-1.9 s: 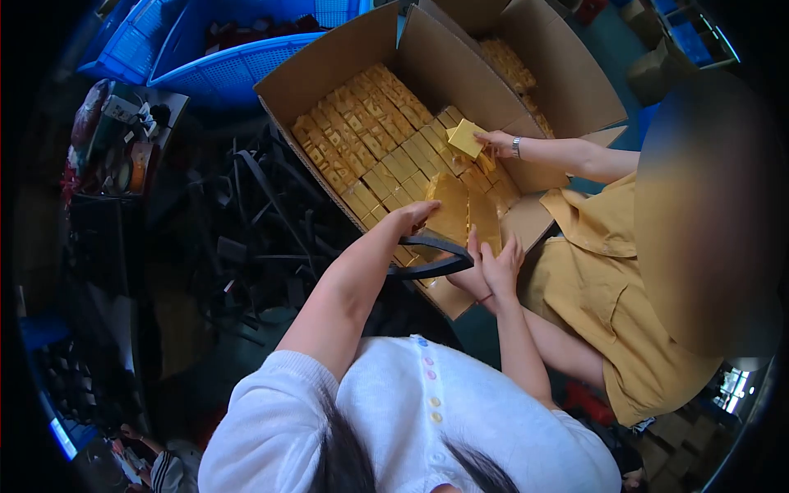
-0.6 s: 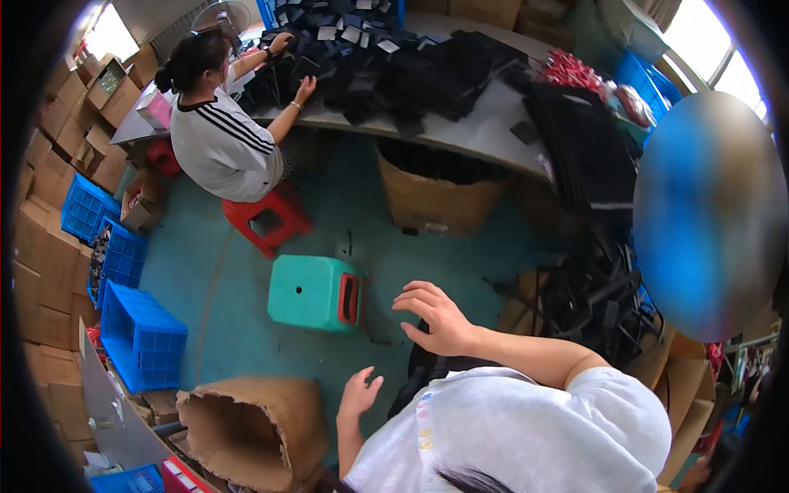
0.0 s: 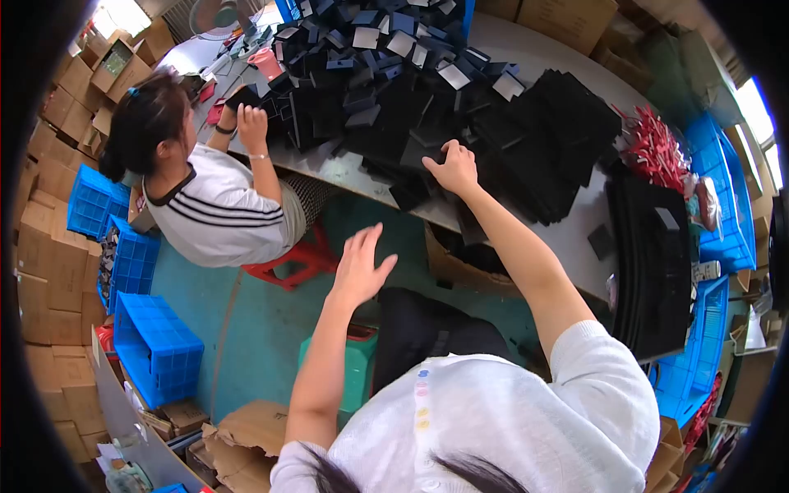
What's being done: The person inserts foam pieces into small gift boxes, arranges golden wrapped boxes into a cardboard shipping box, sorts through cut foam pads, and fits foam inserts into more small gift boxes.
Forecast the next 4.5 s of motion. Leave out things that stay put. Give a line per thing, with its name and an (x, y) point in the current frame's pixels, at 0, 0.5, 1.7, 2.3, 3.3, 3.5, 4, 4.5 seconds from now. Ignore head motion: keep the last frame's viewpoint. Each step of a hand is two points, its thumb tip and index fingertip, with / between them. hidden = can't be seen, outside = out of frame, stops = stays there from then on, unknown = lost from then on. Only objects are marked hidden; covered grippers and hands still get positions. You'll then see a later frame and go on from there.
small navy gift box: hidden hidden (425, 65) (340, 49) hidden hidden hidden hidden
black foam insert: hidden (440, 129) (426, 66) (340, 49) hidden hidden hidden hidden
small navy gift box: (401, 43) (401, 43) (401, 43) (401, 43) (403, 66) (422, 73) (421, 66) (414, 73)
black foam insert: hidden hidden hidden hidden (437, 72) (424, 68) (420, 62) (413, 70)
left hand: (395, 259)/(381, 224) (431, 160)/(430, 128) (421, 57)/(431, 54) (348, 46)/(338, 45) (396, 55)/(399, 45) (417, 55)/(424, 56) (413, 49)/(422, 51) (417, 59)/(418, 49)
right hand: (428, 162)/(449, 149) (438, 133)/(459, 128) (433, 72)/(444, 53) (415, 118)/(423, 85) (455, 62)/(456, 60) (436, 60)/(437, 53) (439, 48)/(434, 50) (433, 61)/(435, 60)

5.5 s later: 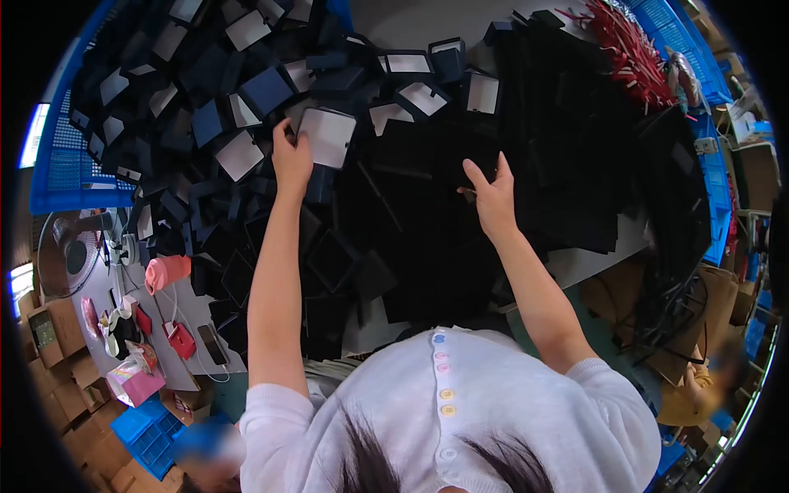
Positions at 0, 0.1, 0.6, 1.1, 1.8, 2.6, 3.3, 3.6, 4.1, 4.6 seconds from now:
small navy gift box: (325, 137) (333, 150) (438, 207) (457, 199) (458, 207) (410, 217) hidden hidden hidden hidden
black foam insert: (469, 160) (483, 161) (532, 206) (505, 214) (557, 200) (504, 180) (504, 192) (452, 187) (457, 214) hidden
black foam insert: hidden hidden (476, 206) (469, 212) (460, 215) (412, 221) hidden hidden hidden hidden
small navy gift box: (391, 118) (391, 118) (391, 118) (391, 118) (391, 118) (391, 118) (374, 128) (406, 182) (457, 214) hidden
left hand: (303, 132)/(292, 118) (317, 156)/(308, 132) (416, 196)/(424, 168) (454, 207)/(446, 183) (490, 230)/(429, 172) (433, 222)/(371, 166) (361, 138)/(352, 129) (396, 186)/(381, 147) (444, 210)/(424, 173) (332, 140)/(313, 146)
right hand: (470, 157)/(475, 150) (485, 163)/(491, 148) (534, 214)/(551, 192) (504, 231)/(524, 210) (563, 207)/(569, 189) (504, 193)/(515, 173) (498, 195)/(513, 185) (475, 180)/(479, 165) (495, 183)/(490, 160) (535, 161)/(563, 141)

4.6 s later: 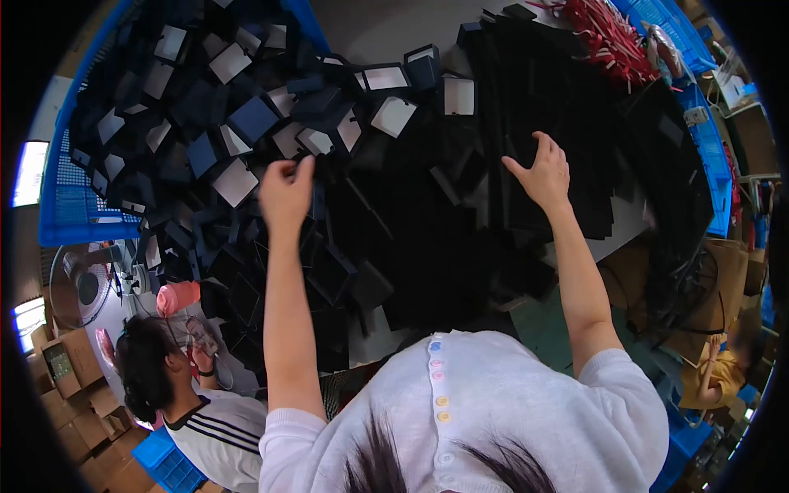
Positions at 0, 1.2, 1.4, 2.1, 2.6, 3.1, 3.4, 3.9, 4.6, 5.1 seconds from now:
small navy gift box: hidden (381, 292) (268, 306) hidden hidden hidden hidden hidden hidden hidden
black foam insert: (523, 142) (383, 293) (268, 307) hidden hidden hidden hidden hidden hidden hidden
small navy gift box: (234, 181) (234, 181) (234, 181) (234, 181) (234, 181) (242, 209) (302, 240) (517, 392) (317, 310) hidden
black foam insert: hidden hidden hidden (299, 309) (323, 230) (345, 208) (318, 244) (517, 399) (317, 309) hidden
left hand: (314, 159)/(299, 167) (394, 304)/(354, 253) (274, 315)/(233, 297) (223, 324)/(192, 330) (277, 302)/(256, 300) (231, 214)/(221, 203) (285, 245)/(286, 222) (487, 373)/(519, 330) (331, 318)/(290, 282) (233, 207)/(218, 199)
right hand: (515, 155)/(541, 131) (403, 285)/(380, 246) (412, 226)/(404, 206) (303, 302)/(296, 274) (320, 219)/(322, 191) (348, 200)/(352, 178) (323, 230)/(318, 212) (569, 392)/(563, 345) (405, 307)/(416, 276) (367, 286)/(347, 269)

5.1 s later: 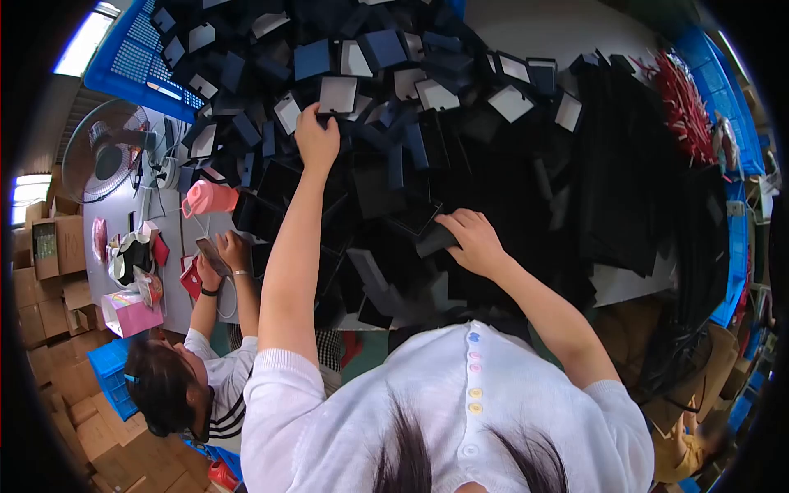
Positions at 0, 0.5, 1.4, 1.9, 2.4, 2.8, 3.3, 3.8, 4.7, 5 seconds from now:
small navy gift box: (338, 95) (386, 122) (446, 184) (393, 164) (393, 164) hidden hidden hidden hidden hidden
black foam insert: (439, 237) (495, 154) (448, 188) (393, 165) (393, 165) hidden hidden hidden hidden hidden
small navy gift box: (287, 113) (287, 113) (287, 113) (287, 113) (290, 106) (432, 167) (475, 189) (425, 182) (374, 185) (374, 185)
black foam insert: hidden hidden hidden (374, 266) (520, 163) (531, 178) (477, 189) (425, 184) (372, 185) (372, 185)
left hand: (334, 117)/(321, 103) (368, 111)/(351, 82) (447, 169)/(427, 137) (374, 126)/(338, 98) (309, 104)/(301, 113) (437, 194)/(434, 178) (477, 236)/(460, 149) (438, 187)/(400, 135) (331, 115)/(328, 110) (340, 97)/(333, 83)
right hand: (454, 244)/(443, 219) (505, 155)/(508, 144) (468, 154)/(468, 146) (395, 294)/(374, 280) (518, 181)/(530, 159) (549, 170)/(552, 167) (496, 166)/(495, 142) (468, 164)/(468, 148) (522, 158)/(527, 147) (541, 147)/(542, 137)

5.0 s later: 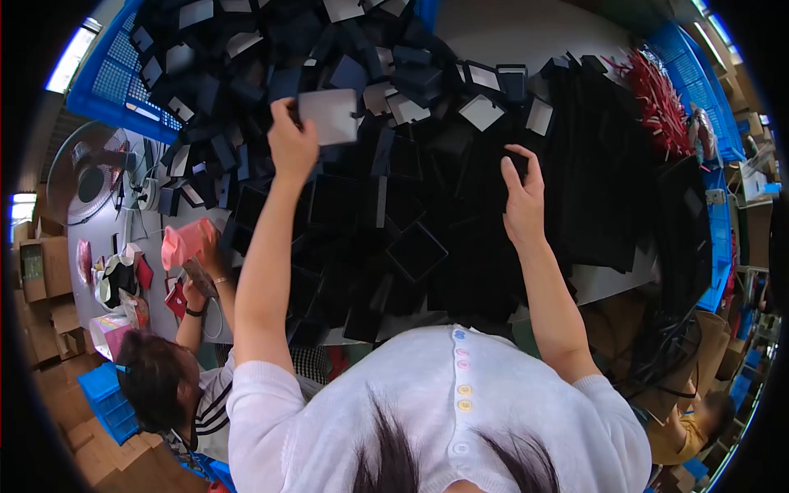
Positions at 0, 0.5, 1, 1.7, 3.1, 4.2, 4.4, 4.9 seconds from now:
small navy gift box: (328, 117) (427, 232) (351, 308) (290, 221) (297, 209) hidden hidden hidden
black foam insert: (488, 173) (427, 242) (353, 323) (283, 226) (297, 210) hidden hidden hidden
small navy gift box: hidden hidden hidden hidden (399, 203) (317, 208) (305, 209) (305, 209)
black foam insert: hidden hidden hidden (382, 293) (399, 204) (317, 208) (305, 209) (305, 209)
small navy gift box: hidden hidden hidden hidden (296, 130) (339, 152) (364, 190) (242, 210)
black foam insert: hidden hidden hidden hidden hidden (390, 170) (377, 190) (243, 210)
left hand: (311, 117)/(303, 104) (418, 231)/(399, 198) (370, 300)/(309, 266) (302, 230)/(286, 168) (378, 192)/(371, 161) (319, 158)/(320, 109) (354, 184)/(357, 149) (255, 215)/(231, 176)
right hand: (507, 156)/(508, 145) (458, 192)/(445, 176) (404, 254)/(391, 241) (388, 313)/(373, 270) (422, 189)/(425, 164) (410, 155)/(414, 138) (395, 158)/(393, 136) (374, 283)/(367, 267)

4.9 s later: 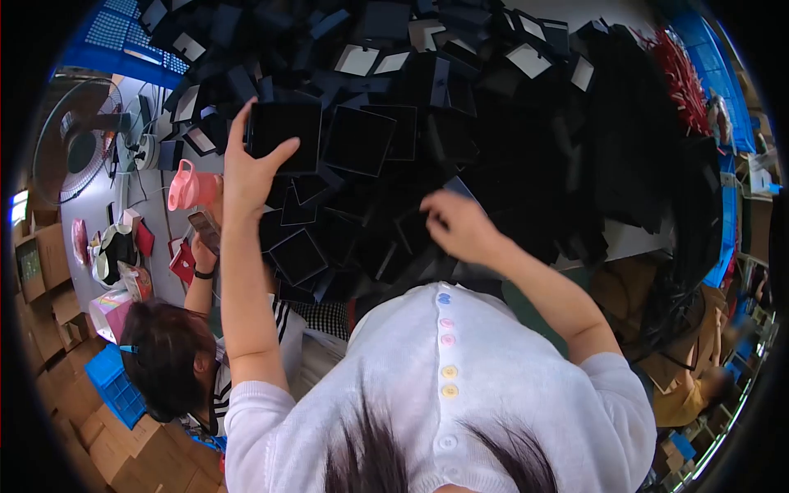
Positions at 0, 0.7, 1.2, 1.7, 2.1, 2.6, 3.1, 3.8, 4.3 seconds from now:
small navy gift box: hidden (316, 49) (393, 125) (389, 170) (277, 161) hidden hidden hidden hidden
black foam insert: hidden (419, 211) (397, 135) (390, 172) (276, 162) hidden hidden hidden hidden
small navy gift box: hidden (358, 54) (358, 54) (358, 54) (358, 54) (358, 54) (357, 120) (409, 201) (372, 223)
black foam insert: hidden hidden hidden hidden hidden (449, 138) (450, 112) (413, 202) (372, 227)
left hand: (302, 142)/(267, 99) (319, 40)/(307, 33) (373, 79)/(397, 87) (380, 158)/(368, 119) (274, 169)/(230, 119) (339, 95)/(331, 78) (319, 140)/(333, 131) (393, 186)/(424, 175) (366, 227)/(334, 181)
right hand: (435, 225)/(429, 206) (421, 247)/(409, 188) (391, 176)/(380, 107) (420, 160)/(428, 116) (486, 113)/(490, 88) (453, 161)/(455, 122) (456, 126)/(450, 84) (436, 208)/(418, 165) (410, 212)/(404, 159)

